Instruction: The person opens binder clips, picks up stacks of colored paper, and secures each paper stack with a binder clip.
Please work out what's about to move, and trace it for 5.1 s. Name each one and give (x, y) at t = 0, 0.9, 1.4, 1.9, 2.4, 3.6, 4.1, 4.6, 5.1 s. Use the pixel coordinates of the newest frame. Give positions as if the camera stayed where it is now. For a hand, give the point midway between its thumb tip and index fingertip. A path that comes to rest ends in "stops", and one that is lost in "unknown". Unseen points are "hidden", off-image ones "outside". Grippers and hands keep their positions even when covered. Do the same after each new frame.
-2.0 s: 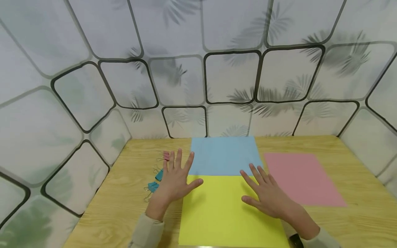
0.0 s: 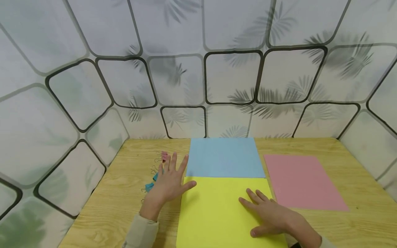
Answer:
large blue binder clip: (149, 187) (149, 187) (149, 187) (149, 187) (155, 191) (151, 192) (150, 187) (148, 165) (144, 156)

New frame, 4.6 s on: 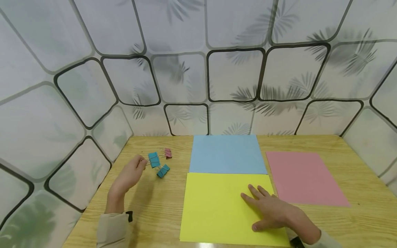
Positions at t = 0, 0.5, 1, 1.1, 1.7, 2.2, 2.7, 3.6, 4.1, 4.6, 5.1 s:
large blue binder clip: (154, 160) (149, 151) (156, 154) (156, 153) (158, 149) stops
left hand: (147, 163) (144, 153) (151, 155) (151, 155) (158, 154) (169, 155) (166, 153) stops

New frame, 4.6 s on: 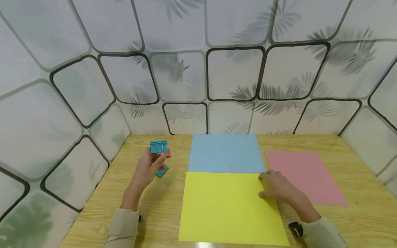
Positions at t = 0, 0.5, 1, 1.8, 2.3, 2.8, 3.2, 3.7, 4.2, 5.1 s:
large blue binder clip: (159, 147) (158, 147) (157, 147) (155, 147) (156, 147) (155, 147) (155, 146) (156, 146) (155, 146) (167, 154)
yellow paper stack: (230, 205) (230, 205) (230, 205) (230, 205) (230, 206) (234, 201) (235, 195) (236, 193) (238, 189) (248, 176)
left hand: (164, 153) (163, 154) (162, 153) (160, 153) (160, 153) (160, 152) (159, 152) (160, 152) (159, 153) (169, 164)
right hand: (258, 187) (258, 189) (259, 184) (261, 187) (261, 184) (263, 175) (263, 169) (263, 168) (265, 167) (278, 157)

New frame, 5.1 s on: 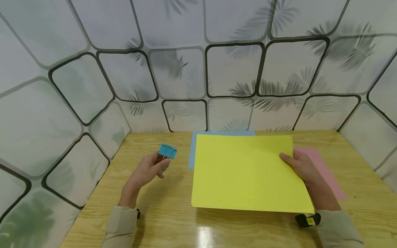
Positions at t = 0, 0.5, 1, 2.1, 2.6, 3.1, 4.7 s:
large blue binder clip: (167, 152) (179, 166) (185, 174) (186, 176) (188, 178) (190, 182) (188, 187)
yellow paper stack: (247, 172) (247, 176) (247, 177) (247, 178) (244, 180) hidden (243, 182)
left hand: (169, 161) (174, 175) (177, 183) (178, 184) (178, 186) (179, 189) (176, 192)

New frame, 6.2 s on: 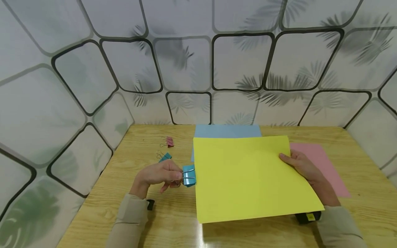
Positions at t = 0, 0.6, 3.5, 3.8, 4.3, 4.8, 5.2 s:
large blue binder clip: (189, 176) (195, 180) (187, 160) (186, 161) (187, 168) stops
yellow paper stack: (248, 177) (246, 180) (237, 164) (237, 165) (236, 173) stops
left hand: (177, 182) (184, 185) (179, 157) (178, 156) (176, 168) stops
right hand: (277, 154) (273, 154) (280, 169) (280, 167) (285, 179) (284, 182) (282, 183)

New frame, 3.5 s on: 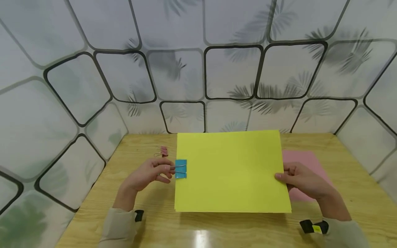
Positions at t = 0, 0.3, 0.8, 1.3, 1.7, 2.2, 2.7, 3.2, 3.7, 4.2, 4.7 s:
large blue binder clip: (181, 169) (180, 169) (181, 176) (182, 177) (181, 177) (180, 178) (180, 180) (179, 182) (180, 186) (182, 191) (183, 195)
yellow paper stack: (231, 172) (230, 172) (229, 181) (229, 182) (228, 183) (226, 184) (225, 185) (225, 189) (226, 193) (226, 198) (226, 202)
left hand: (173, 166) (172, 165) (170, 177) (171, 179) (169, 179) (167, 179) (166, 182) (167, 183) (170, 185) (170, 189) (170, 192)
right hand: (273, 175) (273, 174) (278, 185) (277, 188) (276, 189) (276, 190) (273, 189) (275, 192) (274, 195) (273, 199) (274, 204)

